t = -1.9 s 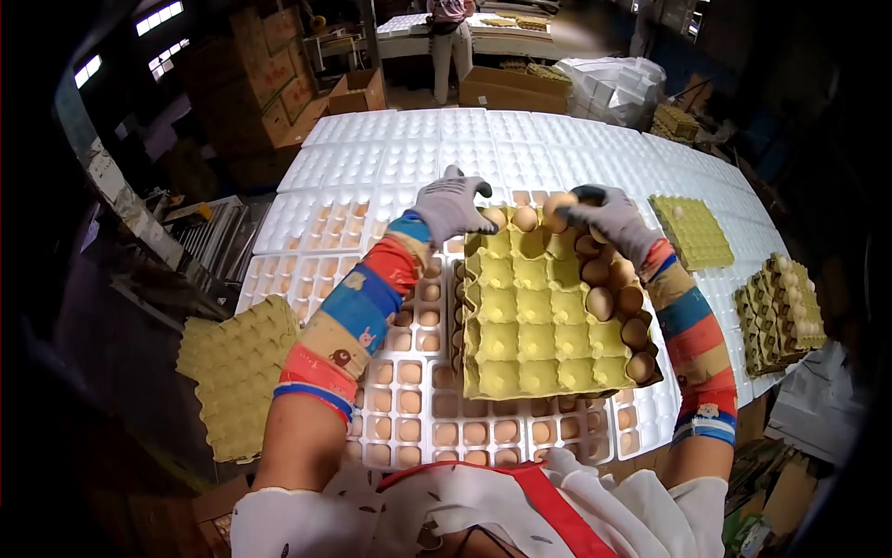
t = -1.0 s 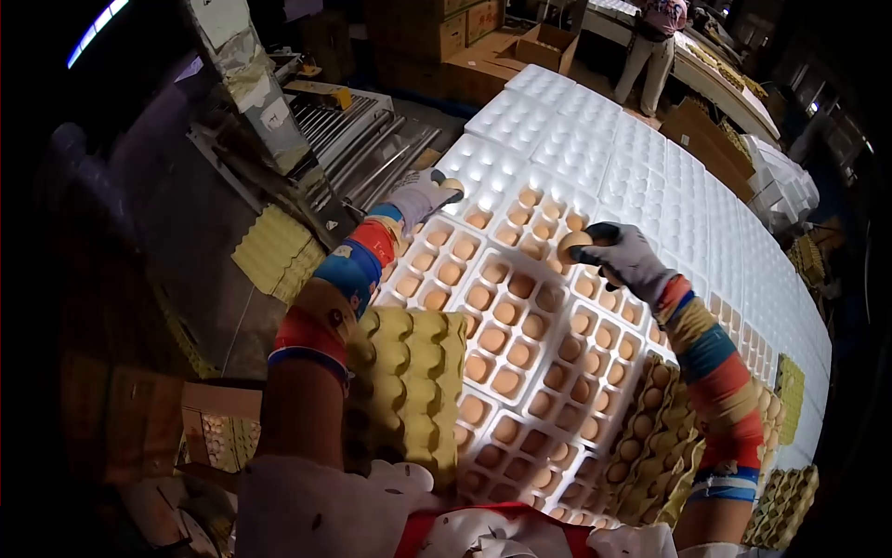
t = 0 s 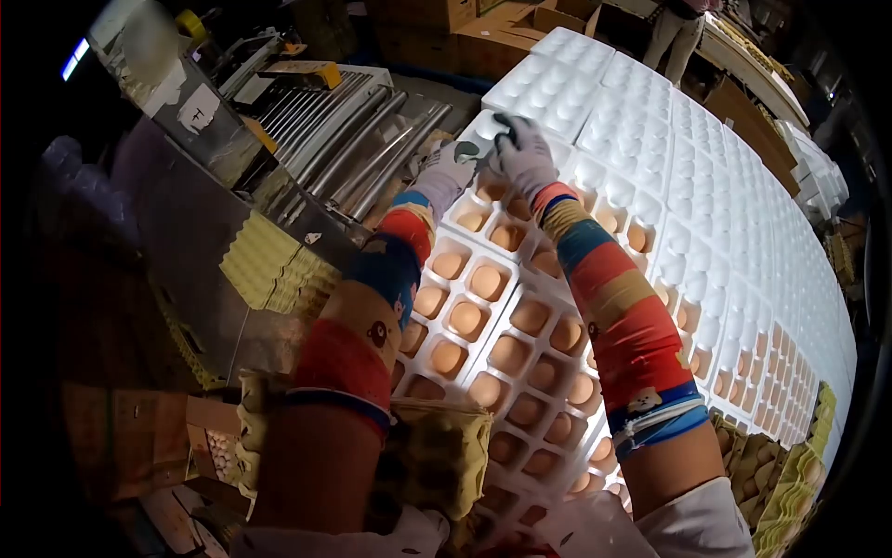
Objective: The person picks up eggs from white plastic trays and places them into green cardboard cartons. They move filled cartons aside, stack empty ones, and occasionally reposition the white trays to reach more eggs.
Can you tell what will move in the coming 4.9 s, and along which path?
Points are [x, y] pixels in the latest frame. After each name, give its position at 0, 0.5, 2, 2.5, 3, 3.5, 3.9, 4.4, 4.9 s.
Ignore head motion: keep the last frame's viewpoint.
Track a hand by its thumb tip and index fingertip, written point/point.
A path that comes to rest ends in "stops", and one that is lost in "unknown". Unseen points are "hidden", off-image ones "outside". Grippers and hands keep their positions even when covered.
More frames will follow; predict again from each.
handful of brown eggs: [467, 170] hidden hidden hidden hidden [498, 192] stops
handful of brown eggs: [502, 167] hidden hidden hidden hidden [526, 199] stops
handful of brown eggs: hidden hidden hidden hidden hidden [449, 207] [444, 170] [458, 128] [483, 142]
handful of brown eggs: hidden hidden hidden hidden hidden [741, 549] [646, 325] [551, 158] [609, 146]
left hand: [472, 157]/[464, 142] [539, 185]/[542, 171] unknown
right hand: [503, 133]/[501, 112] [807, 382]/[803, 353] unknown

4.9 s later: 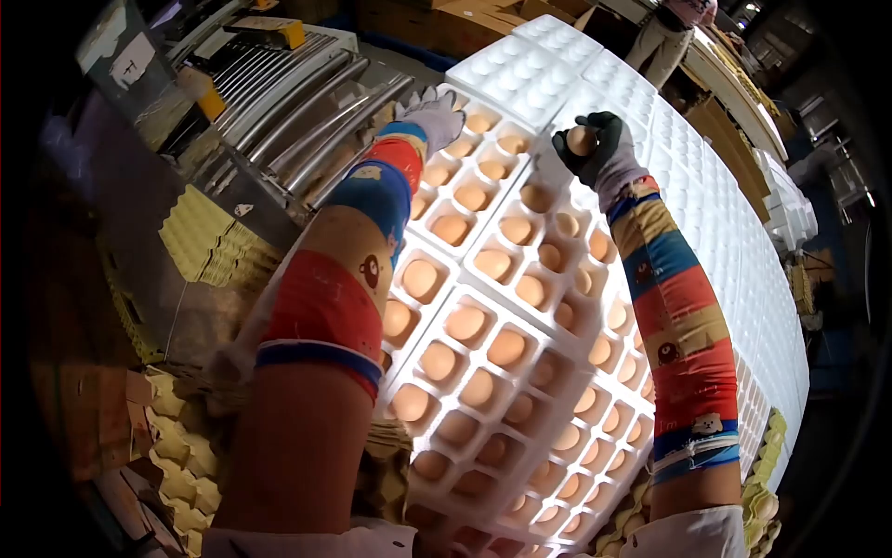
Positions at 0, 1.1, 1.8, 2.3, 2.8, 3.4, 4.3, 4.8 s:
handful of brown eggs: [765, 502] [765, 502] [769, 505] [769, 505] [787, 484] [583, 182] [651, 229] hidden
handful of brown eggs: hidden [762, 534] hidden hidden hidden [720, 337] [659, 289] hidden
left hand: [463, 109]/[446, 90] [760, 530]/[787, 492] [762, 517]/[778, 495] [757, 529]/[780, 493] [822, 460]/[804, 482] [601, 206]/[571, 168] [674, 223]/[662, 206] [723, 398]/[713, 357]
right hand: [589, 113]/[578, 116] [760, 537]/[764, 529] unknown

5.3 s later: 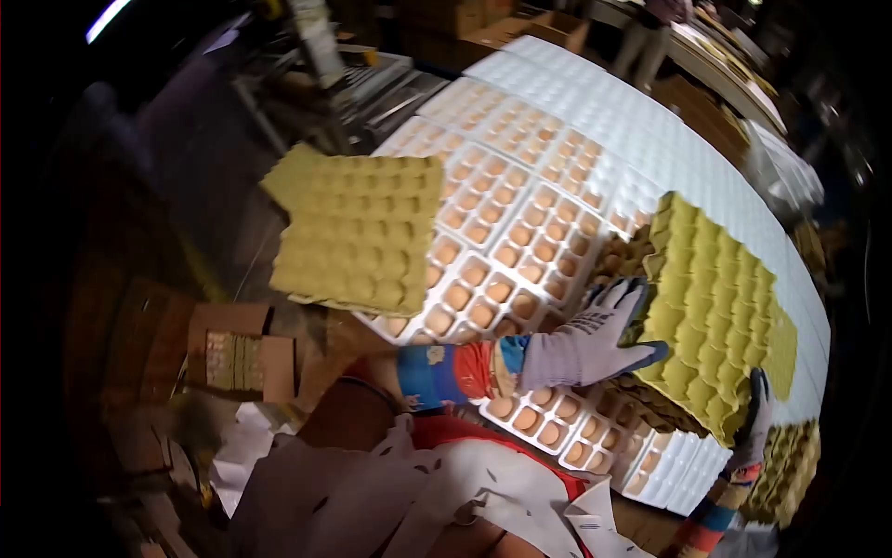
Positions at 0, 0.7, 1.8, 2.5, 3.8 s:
green cardboard egg tray: [704, 314] [357, 222] [361, 215] stops
handful of brown eggs: hidden hidden [625, 338] [650, 343] [599, 180]
handful of brown eggs: hidden hidden [680, 345] [704, 342] [645, 194]
left hand: [647, 357]/[632, 280] [282, 255]/[279, 235] [603, 360]/[627, 334] [634, 370]/[652, 341] [603, 183]/[598, 165]
right hand: [748, 390]/[750, 369] [397, 271]/[421, 244] [672, 359]/[679, 334] [686, 355]/[700, 323] [644, 199]/[649, 193]

